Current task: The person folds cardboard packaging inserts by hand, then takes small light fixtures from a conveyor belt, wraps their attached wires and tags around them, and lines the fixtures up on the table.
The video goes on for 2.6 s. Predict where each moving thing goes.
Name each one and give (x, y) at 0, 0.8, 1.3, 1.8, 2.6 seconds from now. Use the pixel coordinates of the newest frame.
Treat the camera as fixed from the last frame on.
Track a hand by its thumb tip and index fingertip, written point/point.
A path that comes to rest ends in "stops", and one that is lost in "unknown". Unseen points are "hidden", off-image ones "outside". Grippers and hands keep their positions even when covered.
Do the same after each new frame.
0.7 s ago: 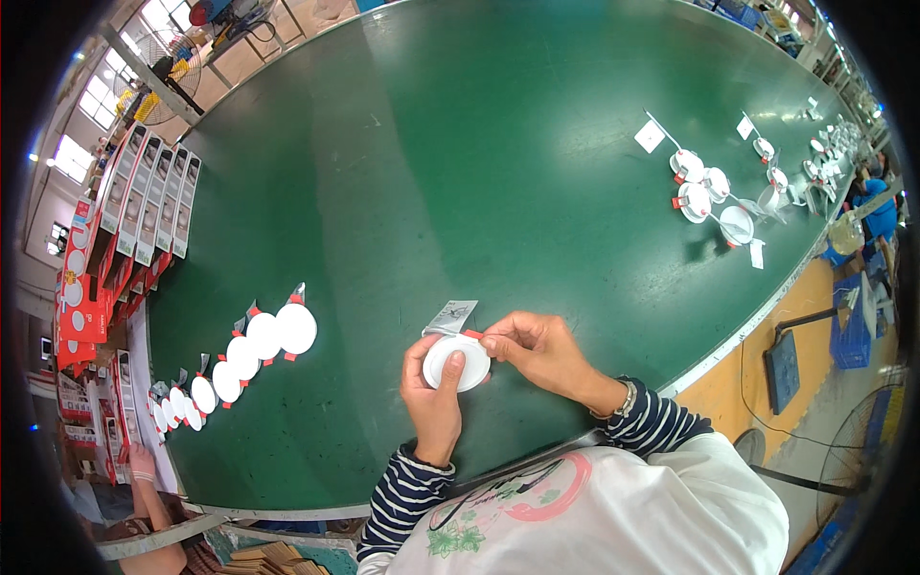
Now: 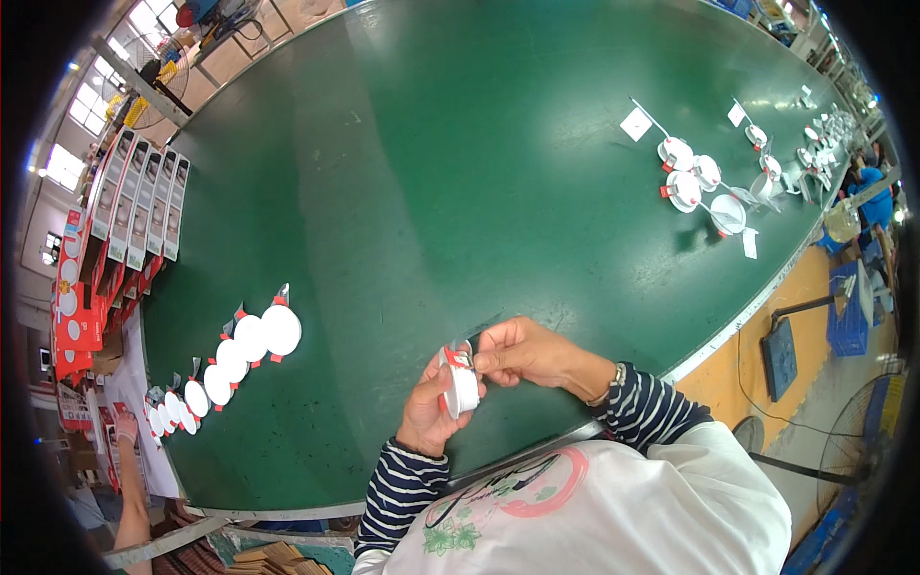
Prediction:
white round light fixture with red clips and tagged wire: (459, 379) (323, 316) stops
white round light fixture with red clips and tagged wire: (683, 191) (683, 191) (470, 315) (470, 330) (486, 345)
left hand: (437, 363)/(461, 344) (366, 338)/(323, 319) (483, 342)/(473, 304) (481, 338)/(447, 305) (477, 338)/(458, 325)
right hand: (473, 354)/(485, 364) (713, 235)/(719, 231) (546, 306)/(547, 294) (525, 293)/(526, 284) (514, 315)/(514, 315)

